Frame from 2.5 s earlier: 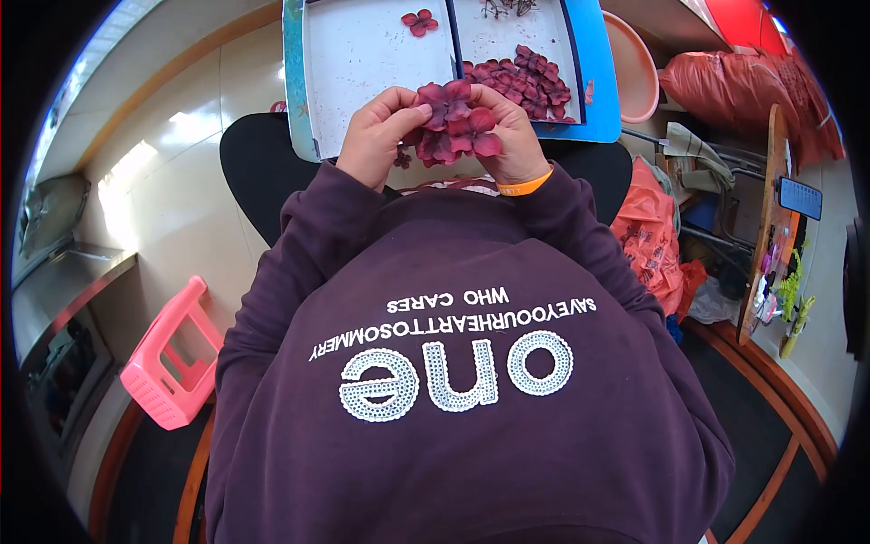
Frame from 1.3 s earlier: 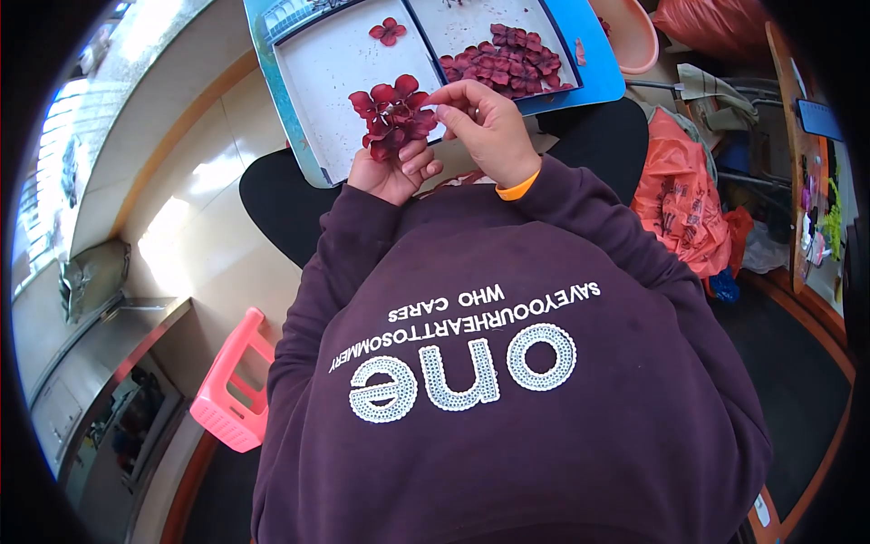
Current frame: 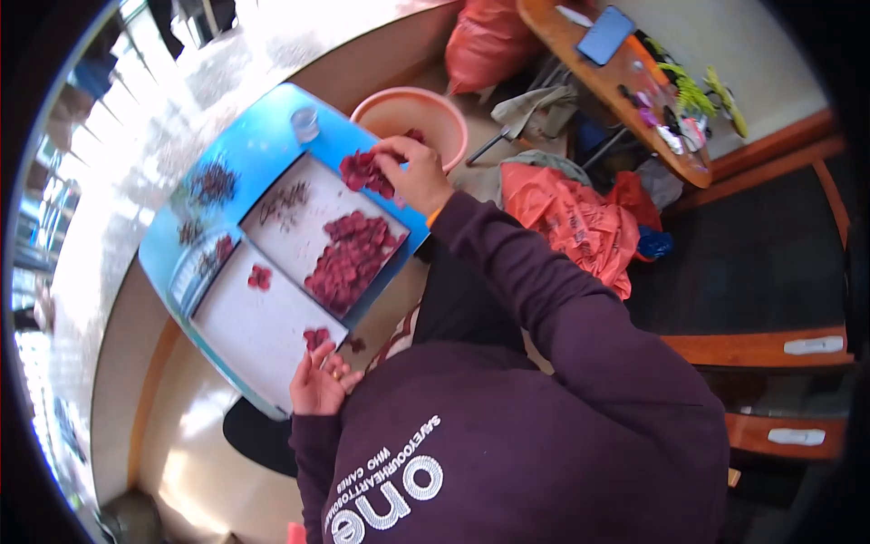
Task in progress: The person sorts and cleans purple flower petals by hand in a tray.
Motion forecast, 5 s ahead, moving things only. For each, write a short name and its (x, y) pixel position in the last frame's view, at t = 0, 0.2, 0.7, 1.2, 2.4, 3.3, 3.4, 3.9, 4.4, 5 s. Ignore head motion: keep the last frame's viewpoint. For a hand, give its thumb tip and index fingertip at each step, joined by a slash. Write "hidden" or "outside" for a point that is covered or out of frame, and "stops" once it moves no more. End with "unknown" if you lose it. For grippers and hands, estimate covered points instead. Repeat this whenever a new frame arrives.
assembled purple flower cluster: (370, 171) (423, 116) (422, 139) stops
brown branched flower stem: hidden hidden hidden hidden (286, 311) (338, 345) (337, 343) (347, 344) (345, 355) (360, 325)
left hand: (308, 355)/(331, 344) (310, 346)/(334, 336) (293, 327)/(315, 313) (292, 359)/(309, 343) (290, 326)/(294, 318) (325, 345)/(330, 338) (321, 347)/(327, 337) (324, 342)/(333, 339) (342, 356)/(347, 358) (318, 331)/(315, 334)
right hand: (382, 162)/(376, 152) (426, 134)/(438, 110) (353, 207)/(351, 190) (315, 244)/(309, 232) (319, 319)/(298, 316) (350, 344)/(350, 345) (347, 340)/(348, 339) (346, 329)/(342, 326) (349, 349)/(349, 351) (359, 333)/(357, 333)

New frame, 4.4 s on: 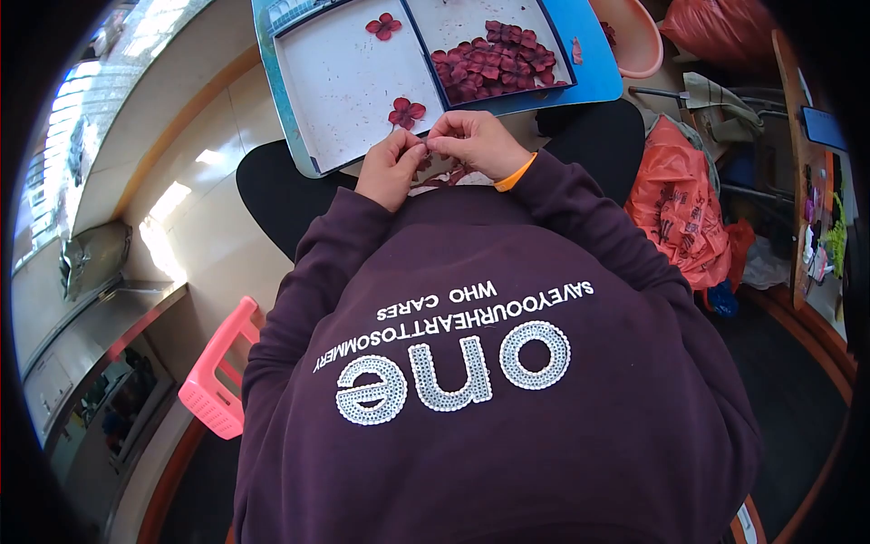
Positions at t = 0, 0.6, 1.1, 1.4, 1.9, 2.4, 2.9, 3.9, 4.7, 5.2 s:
brown branched flower stem: (427, 150) (463, 130) (466, 129) (460, 124) (426, 101) (434, 107) (434, 115) (432, 128) (441, 132) (430, 132)
four-petal purple flower: (406, 113) (407, 109) (390, 97) (381, 91) (388, 102) (395, 114) (398, 113) (400, 113) (402, 122) (409, 113)
left hand: (420, 150)/(424, 156) (405, 116)/(400, 117) (407, 98)/(392, 99) (376, 89)/(379, 95) (383, 102)/(392, 108) (391, 107)/(401, 112) (400, 118)/(405, 115) (400, 126)/(401, 117) (409, 137)/(412, 127) (385, 127)/(378, 116)
right hand: (437, 145)/(436, 147) (455, 138)/(454, 136) (454, 134)/(454, 134) (447, 129)/(447, 130) (409, 111)/(407, 108) (418, 114)/(417, 114) (419, 117)/(415, 113) (419, 116)/(408, 109) (427, 125)/(419, 114) (431, 115)/(424, 108)

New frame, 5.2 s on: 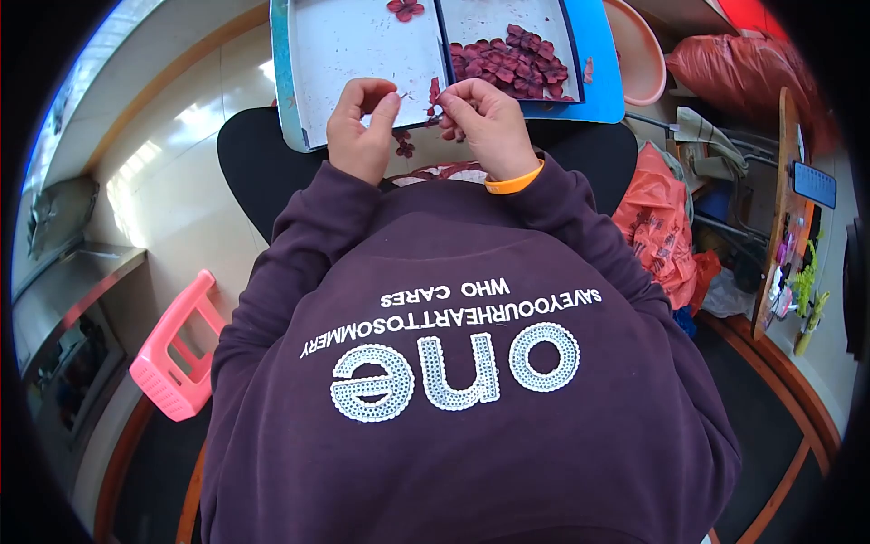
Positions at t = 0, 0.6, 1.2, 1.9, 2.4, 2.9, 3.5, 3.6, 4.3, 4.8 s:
brown branched flower stem: (447, 122) (441, 130) (466, 110) (466, 96) (451, 130) (449, 157) (452, 167) (449, 159) (461, 132) (462, 130)
four-petal purple flower: (436, 99) (423, 116) (442, 112) (435, 103) (426, 125) (415, 161) (429, 168) (427, 174) (426, 154) (423, 151)
four-petal purple flower: (405, 8) (405, 8) (405, 8) (412, 16) (420, 89) (396, 110) (410, 118) (402, 109) (421, 125) (422, 117)
left hand: (403, 108)/(399, 95) (421, 132)/(426, 121) (415, 60)/(415, 57) (403, 16)/(401, 14) (403, 101)/(408, 88) (392, 121)/(396, 105) (405, 123)/(411, 120) (403, 119)/(408, 115) (413, 125)/(423, 124) (414, 122)/(426, 121)
right hand: (452, 106)/(446, 97) (445, 114)/(441, 107) (455, 106)/(451, 107) (452, 93)/(449, 95) (438, 113)/(437, 115) (430, 144)/(430, 144) (441, 147)/(439, 149) (434, 156)/(432, 158) (444, 134)/(440, 132) (444, 131)/(441, 126)

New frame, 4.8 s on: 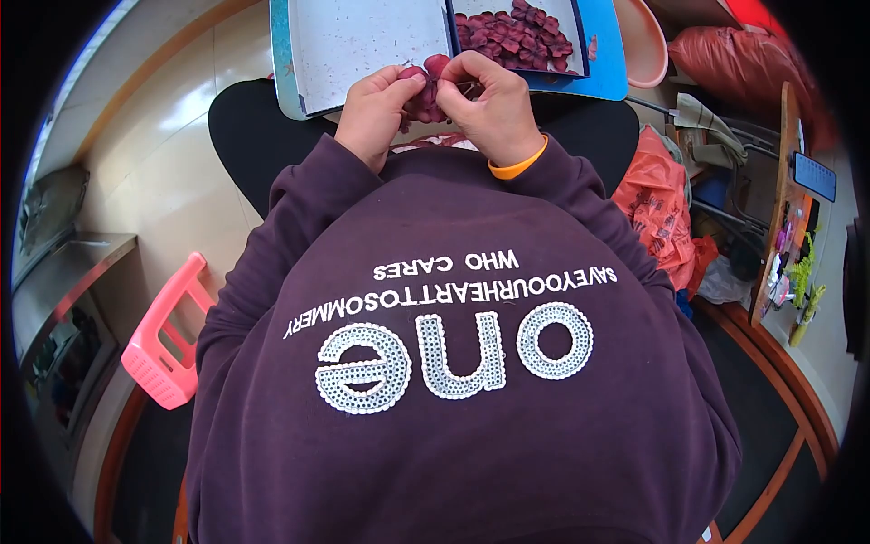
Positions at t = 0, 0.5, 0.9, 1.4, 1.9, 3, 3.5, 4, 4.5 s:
brown branched flower stem: (468, 90) (464, 89) (470, 88) (470, 92) (483, 91) (447, 81) (441, 90) (445, 85) (435, 87)
four-petal purple flower: (427, 76) (435, 70) (439, 65) (442, 70) (451, 73) (432, 70) (436, 63) (429, 72) (396, 89)
left hand: (417, 82)/(429, 82) (426, 83)/(431, 76) (431, 83)/(437, 74) (433, 85)/(438, 78) (441, 90)/(445, 81) (420, 91)/(423, 77) (421, 93)/(426, 73) (408, 83)/(407, 67) (401, 102)/(407, 91)
right hand: (449, 91)/(446, 86) (448, 86)/(444, 77) (451, 84)/(448, 75) (450, 87)/(443, 72) (457, 89)/(454, 73) (437, 75)/(429, 61) (437, 75)/(426, 59) (443, 66)/(432, 58) (428, 92)/(419, 89)

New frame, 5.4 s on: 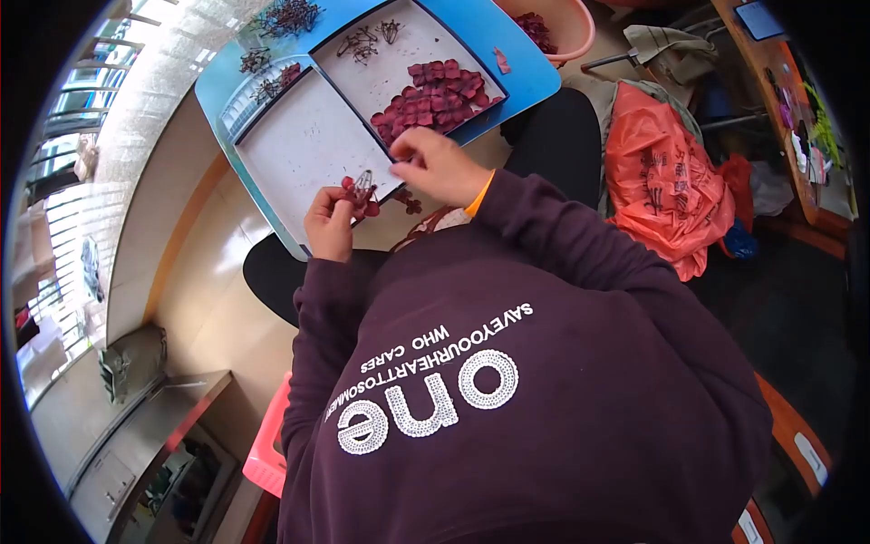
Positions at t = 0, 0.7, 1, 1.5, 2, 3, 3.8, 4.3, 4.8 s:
brown branched flower stem: (363, 185) (323, 122) stops
four-petal purple flower: (367, 207) (307, 143) stops
four-petal purple flower: (351, 190) (334, 124) stops
stack of purple flower petals: hidden (409, 102) (353, 120) (431, 93) (407, 97) (416, 60) (327, 162) (322, 183) (311, 177)
left hand: (350, 200)/(354, 193) (325, 156)/(320, 150) (357, 129)/(355, 116) (420, 89)/(422, 97) (398, 104)/(401, 101) (421, 80)/(421, 65) (316, 166)/(315, 164) (312, 187)/(324, 187) (295, 173)/(313, 171)
right hand: (403, 166)/(403, 161) (412, 106)/(413, 100) (369, 114)/(370, 109) (437, 91)/(443, 90) (419, 86)/(423, 89) outside (333, 140)/(341, 146) (321, 178)/(328, 182) (302, 168)/(314, 172)

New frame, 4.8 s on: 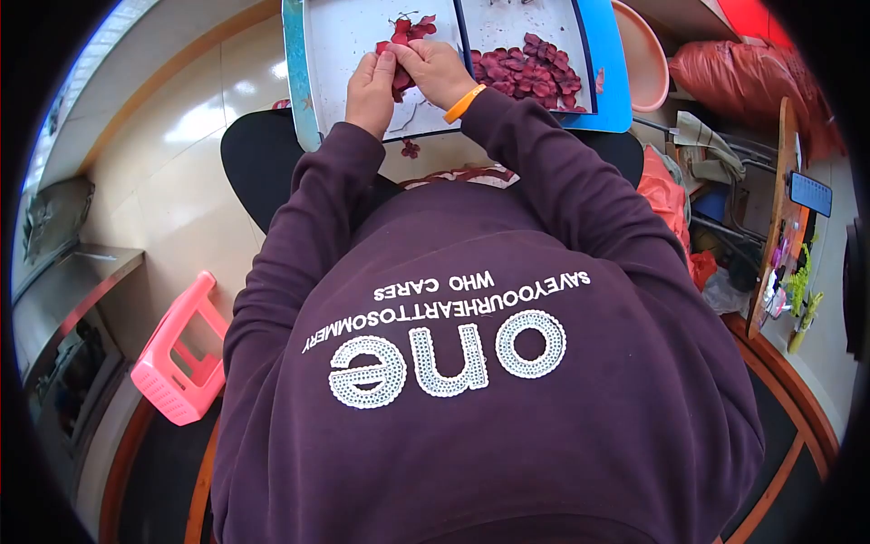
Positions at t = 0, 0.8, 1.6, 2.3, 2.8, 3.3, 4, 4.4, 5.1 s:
stack of purple flower petals: (396, 65) (384, 68) (377, 61) (380, 63) (379, 60) (381, 62) (375, 63) stops
left hand: (385, 51)/(402, 61) (386, 75)/(399, 83) (384, 74)/(395, 83) (380, 65)/(388, 72) (375, 66)/(385, 76) (383, 66)/(392, 79) (383, 66)/(389, 76) (369, 65)/(380, 79) (345, 67)/(361, 80)
right hand: (395, 50)/(398, 62) (398, 79)/(406, 87) (399, 73)/(400, 85) (401, 63)/(402, 73) (395, 74)/(396, 84) (399, 72)/(399, 76) (397, 66)/(401, 72) (398, 54)/(405, 69) (399, 66)/(406, 76)

